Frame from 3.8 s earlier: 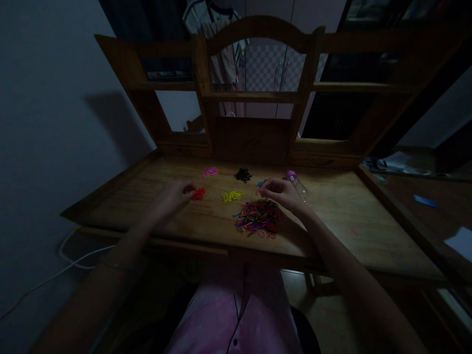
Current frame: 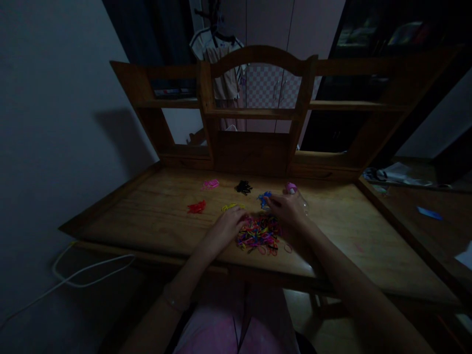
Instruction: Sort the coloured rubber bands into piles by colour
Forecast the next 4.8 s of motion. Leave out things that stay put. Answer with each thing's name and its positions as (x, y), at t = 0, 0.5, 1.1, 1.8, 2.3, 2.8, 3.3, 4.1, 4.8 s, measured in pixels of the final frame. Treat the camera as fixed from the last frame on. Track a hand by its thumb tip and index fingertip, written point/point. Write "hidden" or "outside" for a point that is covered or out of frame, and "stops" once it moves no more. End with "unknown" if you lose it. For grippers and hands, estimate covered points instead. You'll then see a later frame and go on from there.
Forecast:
pink rubber band: hidden hidden (245, 214) (258, 217) (262, 215) (260, 215) (257, 215) (251, 219) (251, 219)
yellow rubber band: hidden hidden (244, 211) (255, 212) (264, 212) (261, 211) (259, 207) (254, 215) (257, 215)
left hand: (247, 221)/(252, 219) (249, 225)/(251, 223) (247, 221)/(249, 218) (264, 222)/(263, 219) (264, 223)/(266, 214) (263, 224)/(264, 216) (256, 225)/(259, 218) (254, 228)/(255, 221) (253, 228)/(255, 222)
right hand: (268, 199)/(272, 206) (276, 192)/(279, 201) (279, 191)/(281, 201) (265, 212)/(260, 205) (265, 214)/(261, 212) (265, 215)/(261, 213) (260, 204)/(258, 203) (251, 218)/(249, 218) (254, 220)/(254, 217)

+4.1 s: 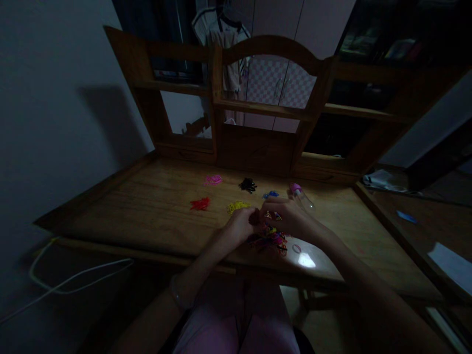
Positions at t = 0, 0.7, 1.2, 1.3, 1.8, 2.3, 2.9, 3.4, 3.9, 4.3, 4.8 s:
pink rubber band: (260, 218) (261, 219) (218, 210) (216, 208) (212, 179) hidden hidden hidden hidden hidden hidden
yellow rubber band: (268, 215) (269, 216) (246, 208) (243, 206) hidden hidden hidden hidden hidden hidden hidden
left hand: (263, 228)/(264, 220) (264, 228)/(265, 222) (223, 212)/(222, 209) (220, 209)/(219, 206) (215, 180)/(213, 180) (218, 167)/(216, 169) (292, 243)/(302, 238) (298, 232)/(303, 238) unknown
right hand: (265, 218)/(262, 218) (266, 220)/(266, 217) (251, 207)/(249, 207) (248, 207)/(245, 206) (274, 196)/(268, 192) (278, 195)/(272, 191) (298, 186)/(292, 182) (308, 182)/(302, 178) (309, 183)/(304, 177) stops

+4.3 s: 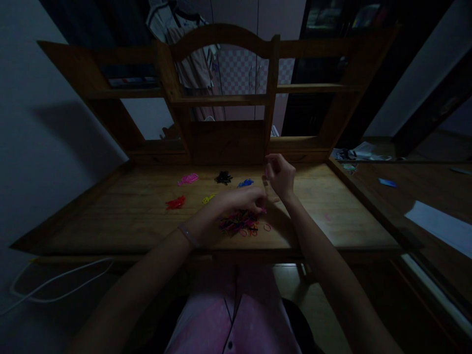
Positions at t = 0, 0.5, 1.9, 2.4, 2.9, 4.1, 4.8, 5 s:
pink rubber band: (267, 226) (269, 228) hidden (198, 172) (182, 175) hidden hidden hidden
left hand: (264, 214)/(263, 212) (270, 230)/(270, 226) (278, 198)/(280, 199) (207, 173)/(206, 174) (187, 174)/(185, 174) (248, 224)/(251, 222) (245, 217)/(248, 217) (245, 215)/(245, 214)
right hand: (270, 164)/(266, 160) (270, 164)/(267, 159) (291, 157)/(287, 154) (290, 157)/(286, 154) (285, 159)/(281, 157) (249, 176)/(249, 180) stops

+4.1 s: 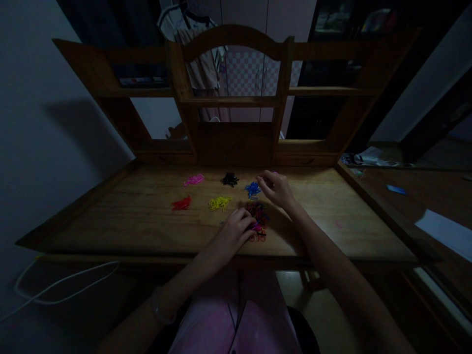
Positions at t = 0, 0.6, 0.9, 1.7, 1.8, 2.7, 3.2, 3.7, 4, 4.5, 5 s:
small bunch of pink rubber bands: hidden (255, 223) (255, 220) (245, 204) (245, 203) (244, 206) (240, 206) (233, 208) (229, 205) (226, 204) (219, 205)
black rubber band: hidden hidden hidden hidden hidden hidden (249, 198) (235, 178) (233, 184) (234, 194) (223, 176)
left hand: (257, 229)/(261, 227) (255, 222)/(257, 222) (254, 219)/(254, 218) (247, 207)/(244, 206) (247, 208)/(245, 206) (246, 208)/(247, 207) (242, 208)/(243, 206) (233, 211)/(232, 208) (229, 208)/(228, 205) (223, 206)/(225, 203) (218, 208)/(220, 206)
right hand: (259, 180)/(259, 183) (260, 179)/(260, 183) (260, 180)/(260, 183) (250, 209)/(248, 205) (251, 207)/(248, 204) (250, 206)/(247, 203) (254, 201)/(248, 195) (237, 176)/(235, 176) (233, 182)/(234, 188) (235, 192)/(237, 195) (225, 176)/(227, 177)

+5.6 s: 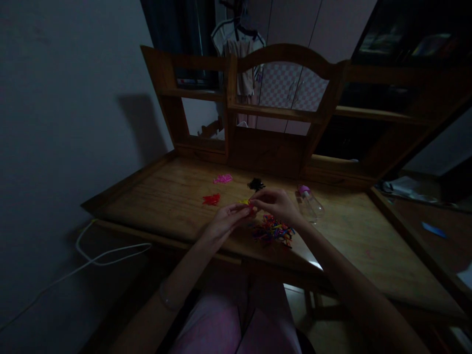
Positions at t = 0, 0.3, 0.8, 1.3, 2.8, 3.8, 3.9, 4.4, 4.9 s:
small bunch of pink rubber bands: (253, 208) (248, 209) (221, 206) (202, 201) (215, 177) hidden hidden hidden hidden
red rubber band: (251, 206) (251, 198) (225, 200) (211, 193) hidden hidden hidden hidden hidden
left hand: (251, 211)/(252, 207) (247, 211)/(248, 207) (217, 210)/(218, 208) (201, 205)/(202, 202) (214, 177)/(216, 176) (274, 229)/(277, 226) (274, 220)/(278, 220) (281, 218)/(284, 219) (284, 218)/(285, 215)
right hand: (253, 202)/(251, 202) (254, 197)/(252, 199) (227, 203)/(229, 205) (210, 190)/(211, 189) (240, 182)/(240, 187) (298, 188)/(298, 197) (301, 187)/(302, 196) (310, 183)/(310, 196) (309, 184)/(307, 195)

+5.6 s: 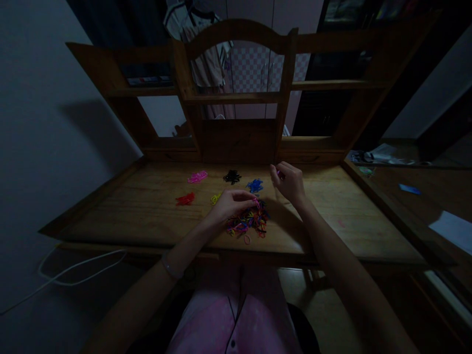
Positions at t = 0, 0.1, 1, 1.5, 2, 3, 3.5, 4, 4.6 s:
yellow rubber band: hidden hidden hidden hidden hidden hidden (232, 217) (210, 209) (209, 210)
left hand: (258, 203)/(258, 200) (258, 202)/(258, 200) (218, 180)/(221, 179) (234, 217)/(240, 217) (233, 215)/(233, 212) (233, 223)/(238, 221) (231, 218)/(233, 217) (209, 212)/(210, 210) (207, 214)/(208, 211)
right hand: (273, 167)/(275, 179) (273, 167)/(275, 179) (271, 168)/(275, 179) (270, 170)/(275, 180) (269, 170)/(273, 181) (260, 176)/(262, 185) (249, 217)/(246, 215) (253, 213)/(249, 213) (256, 214)/(251, 213)

